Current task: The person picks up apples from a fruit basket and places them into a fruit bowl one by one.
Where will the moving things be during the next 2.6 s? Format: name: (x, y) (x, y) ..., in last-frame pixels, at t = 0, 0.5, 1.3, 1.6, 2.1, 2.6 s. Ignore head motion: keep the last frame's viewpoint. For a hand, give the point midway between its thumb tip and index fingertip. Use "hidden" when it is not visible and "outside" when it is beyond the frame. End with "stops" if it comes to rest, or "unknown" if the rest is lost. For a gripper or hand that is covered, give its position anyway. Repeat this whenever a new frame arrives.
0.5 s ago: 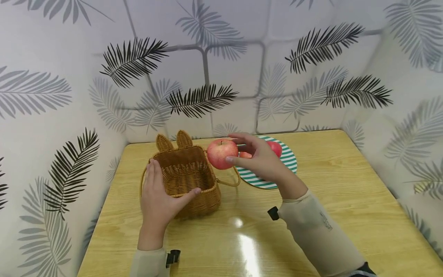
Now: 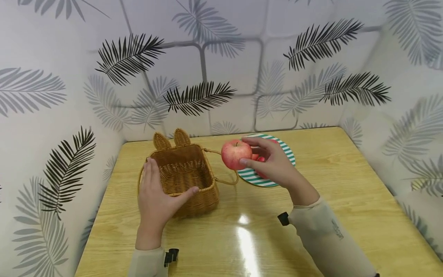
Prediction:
red-yellow apple: (237, 155) (249, 158) (284, 157) (290, 160) (290, 163) hidden
right hand: (241, 150) (255, 156) (284, 155) (288, 157) (287, 160) unknown

